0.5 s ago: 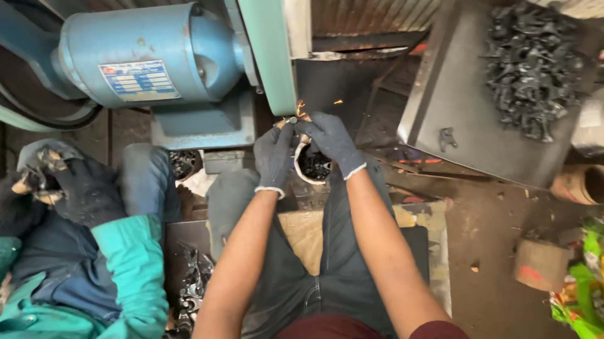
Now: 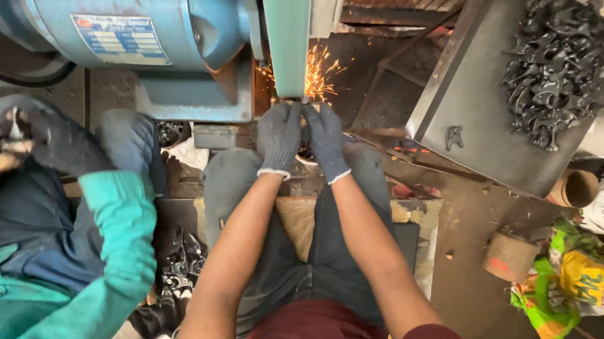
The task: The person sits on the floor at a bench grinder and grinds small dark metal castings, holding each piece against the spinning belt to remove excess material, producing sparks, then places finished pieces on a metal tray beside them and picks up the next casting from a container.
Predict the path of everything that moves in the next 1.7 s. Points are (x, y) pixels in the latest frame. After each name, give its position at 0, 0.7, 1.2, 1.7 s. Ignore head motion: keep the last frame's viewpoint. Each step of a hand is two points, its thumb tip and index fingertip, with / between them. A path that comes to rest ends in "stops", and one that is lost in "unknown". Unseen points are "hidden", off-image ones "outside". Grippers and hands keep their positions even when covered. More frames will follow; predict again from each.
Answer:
left hand: (297, 102)/(294, 114) (293, 115)/(289, 117) (285, 102)/(278, 110) (299, 100)/(293, 110)
right hand: (308, 110)/(305, 112) (310, 116)/(307, 113) (297, 103)/(297, 100) (312, 95)/(308, 96)

